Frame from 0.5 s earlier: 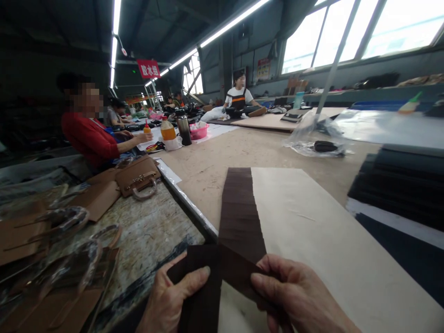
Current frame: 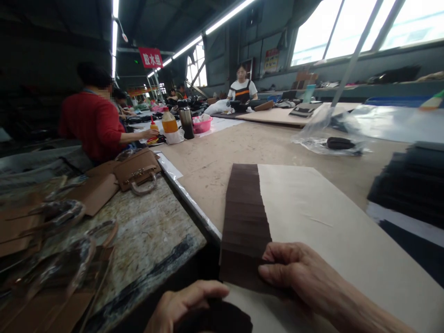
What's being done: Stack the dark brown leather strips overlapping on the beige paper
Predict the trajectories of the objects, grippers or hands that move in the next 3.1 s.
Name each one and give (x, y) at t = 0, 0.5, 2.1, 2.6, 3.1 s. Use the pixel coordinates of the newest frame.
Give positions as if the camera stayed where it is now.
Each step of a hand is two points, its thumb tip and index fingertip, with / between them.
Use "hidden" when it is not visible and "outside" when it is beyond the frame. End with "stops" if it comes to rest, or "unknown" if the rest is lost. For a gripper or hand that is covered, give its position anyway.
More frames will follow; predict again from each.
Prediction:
bunch of dark brown leather strips: (216, 310) (231, 313) hidden hidden (232, 313)
single dark brown leather strip: (250, 272) (243, 263) (249, 267) stops
right hand: (263, 272)/(270, 276) (255, 264)/(264, 269) (274, 264)/(280, 274) (275, 264)/(282, 272) (279, 263)/(278, 270)

